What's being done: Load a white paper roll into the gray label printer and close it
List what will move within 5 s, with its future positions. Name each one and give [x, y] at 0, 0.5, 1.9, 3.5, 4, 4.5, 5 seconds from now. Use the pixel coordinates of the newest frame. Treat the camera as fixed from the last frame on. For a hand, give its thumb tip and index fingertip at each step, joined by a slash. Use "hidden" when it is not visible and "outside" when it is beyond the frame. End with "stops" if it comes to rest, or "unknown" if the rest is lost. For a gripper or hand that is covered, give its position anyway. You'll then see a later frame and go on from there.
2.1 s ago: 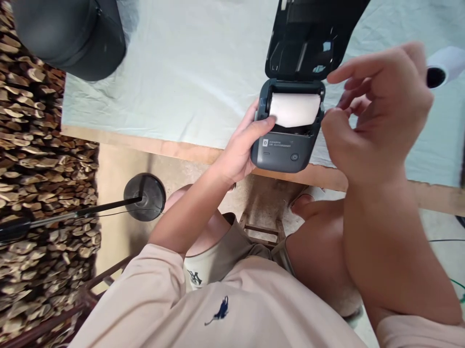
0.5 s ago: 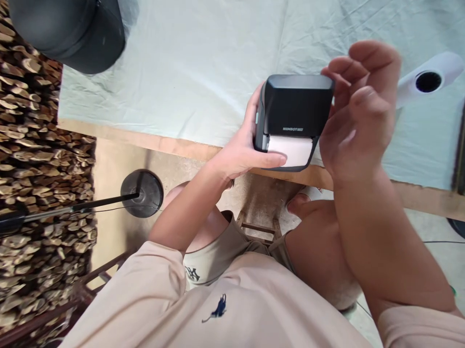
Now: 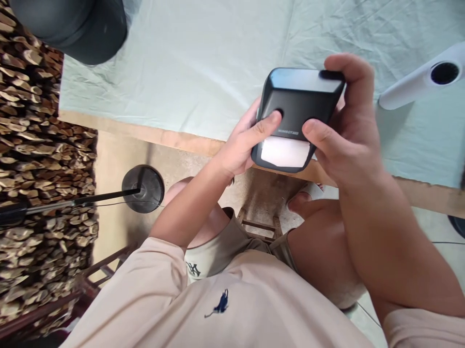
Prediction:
gray label printer: [295, 120] [294, 117] [302, 112] [302, 113] [300, 113] [300, 115] [300, 119]
thick white paper roll with small core: [285, 152] [284, 144] [434, 74] [352, 108] stops
thin white paper roll with wide black core: [421, 83] [421, 83] hidden hidden [435, 49] [418, 59] [319, 103]
left hand: [278, 99]/[301, 100] [258, 93]/[283, 97] [275, 94]/[299, 107] [276, 96]/[299, 106] [273, 98]/[299, 103] [278, 100]/[301, 101] [285, 102]/[301, 101]
right hand: [308, 132]/[327, 65] [307, 143]/[336, 57] [413, 81]/[399, 59] unknown

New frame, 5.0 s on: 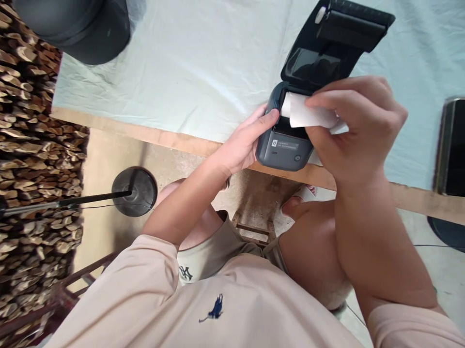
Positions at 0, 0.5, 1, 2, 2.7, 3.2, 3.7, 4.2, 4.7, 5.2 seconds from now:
gray label printer: [292, 124] [289, 118] [297, 119] [289, 121] [298, 123] [300, 132] [286, 115] [287, 117] [290, 118] [295, 122]
thick white paper roll with small core: [338, 116] [338, 116] [338, 116] [338, 116] [338, 116] [338, 116] [338, 116] [338, 116] [336, 113] [361, 102]
thin white paper roll with wide black core: [309, 109] [288, 122] [292, 134] [283, 147] [298, 126] [304, 143] [437, 78] [400, 105] [423, 107] [423, 107]
left hand: [279, 108]/[293, 108] [278, 113]/[287, 110] [285, 143]/[289, 109] [257, 110]/[275, 105] [274, 119]/[286, 99] [274, 123]/[273, 94] [259, 98]/[277, 111] [264, 100]/[278, 116] [265, 103]/[287, 112] [276, 109]/[295, 105]
right hand: [309, 118]/[302, 111] [288, 144]/[289, 136] [377, 106]/[397, 51] [318, 127]/[325, 80] [382, 99]/[396, 74] [303, 149]/[305, 128] [446, 88]/[457, 60] [375, 115]/[441, 72] [323, 121]/[342, 91] [330, 129]/[378, 63]

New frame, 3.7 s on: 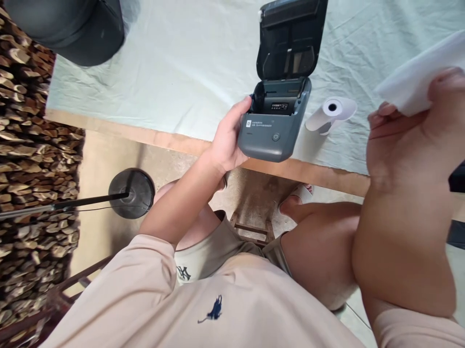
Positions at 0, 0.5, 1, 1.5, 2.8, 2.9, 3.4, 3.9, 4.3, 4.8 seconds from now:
gray label printer: [278, 114] [279, 116] [282, 117] [286, 121] [286, 123] [283, 123] [282, 120] [284, 119] [290, 122] [290, 129]
thick white paper roll with small core: [325, 114] [325, 114] [325, 112] [339, 100] [282, 149] [274, 151] [275, 145] [280, 133] [294, 118] [298, 134]
thin white paper roll with wide black core: [420, 77] [387, 103] [406, 105] stops
left hand: [251, 98]/[269, 111] [256, 100]/[270, 115] [257, 102]/[278, 111] [267, 109]/[286, 104] [278, 134]/[283, 102] [269, 116]/[281, 106] [253, 99]/[280, 107] [258, 95]/[285, 103] [271, 110]/[288, 109] [280, 119]/[292, 111]
right hand: [428, 87]/[437, 60] [364, 113]/[425, 71] [314, 119]/[332, 90] [318, 127]/[358, 63] [355, 91]/[355, 65] [315, 115]/[322, 76] [293, 125]/[309, 73] [305, 124]/[340, 75] [322, 110]/[321, 99] [294, 141]/[303, 112]

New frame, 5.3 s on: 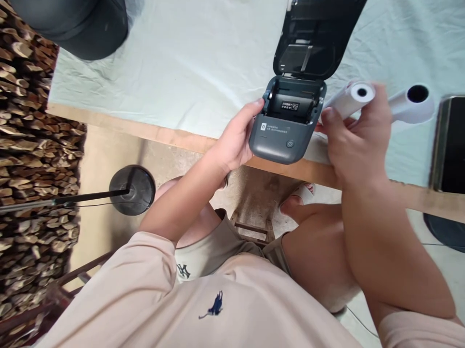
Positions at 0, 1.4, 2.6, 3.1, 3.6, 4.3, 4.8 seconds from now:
thick white paper roll with small core: [349, 102] [342, 114] stops
thin white paper roll with wide black core: [408, 103] [375, 98] [301, 112] [287, 116] [280, 136] [271, 137] [269, 137]
left hand: [262, 99]/[280, 110] [254, 97]/[281, 110] [280, 103]/[283, 105] [281, 122]/[282, 103] [279, 133]/[279, 101] [265, 100]/[282, 101] [259, 104]/[274, 99]
right hand: [323, 113]/[338, 97] [361, 116]/[385, 82] [305, 122]/[299, 118] [320, 114]/[323, 96] [317, 108]/[314, 82] [296, 118]/[313, 76] [296, 123]/[322, 62]

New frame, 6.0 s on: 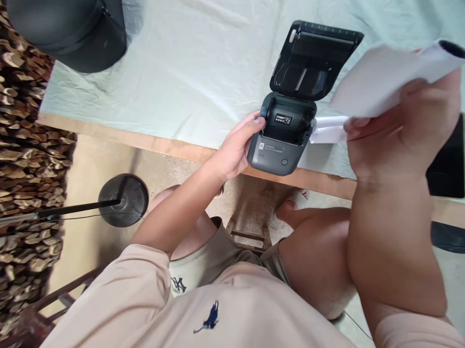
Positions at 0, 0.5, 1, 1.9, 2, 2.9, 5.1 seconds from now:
gray label printer: [284, 128] [284, 127] [284, 128] [283, 128] [283, 126] [283, 134] [281, 148]
thick white paper roll with small core: [328, 129] [328, 129] [317, 135] [361, 107] [354, 108] [292, 117] [304, 136]
thin white paper roll with wide black core: [403, 75] [375, 100] stops
left hand: [265, 117]/[278, 119] [264, 116]/[280, 117] [263, 115]/[277, 123] [262, 116]/[279, 122] [262, 114]/[279, 120] [267, 120]/[278, 118] [272, 131]/[291, 132]
right hand: [402, 92]/[400, 68] [365, 116]/[391, 93] [320, 141]/[307, 125] [340, 122]/[354, 103] unknown

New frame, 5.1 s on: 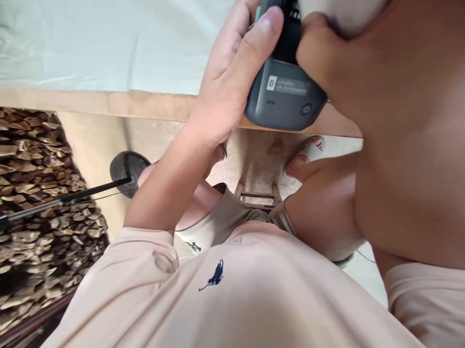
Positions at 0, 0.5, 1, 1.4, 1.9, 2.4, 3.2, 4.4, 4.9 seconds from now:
gray label printer: [289, 63] [293, 60] [300, 15] [300, 22] [289, 20] [308, 22] [301, 25] [300, 29] outside
thick white paper roll with small core: [341, 14] [341, 11] [340, 8] outside [293, 4] [302, 41] [285, 98] [286, 95] [272, 75]
left hand: [270, 15]/[312, 10] [198, 74]/[252, 64] outside outside outside/[275, 3] [277, 67]/outside outside outside unknown

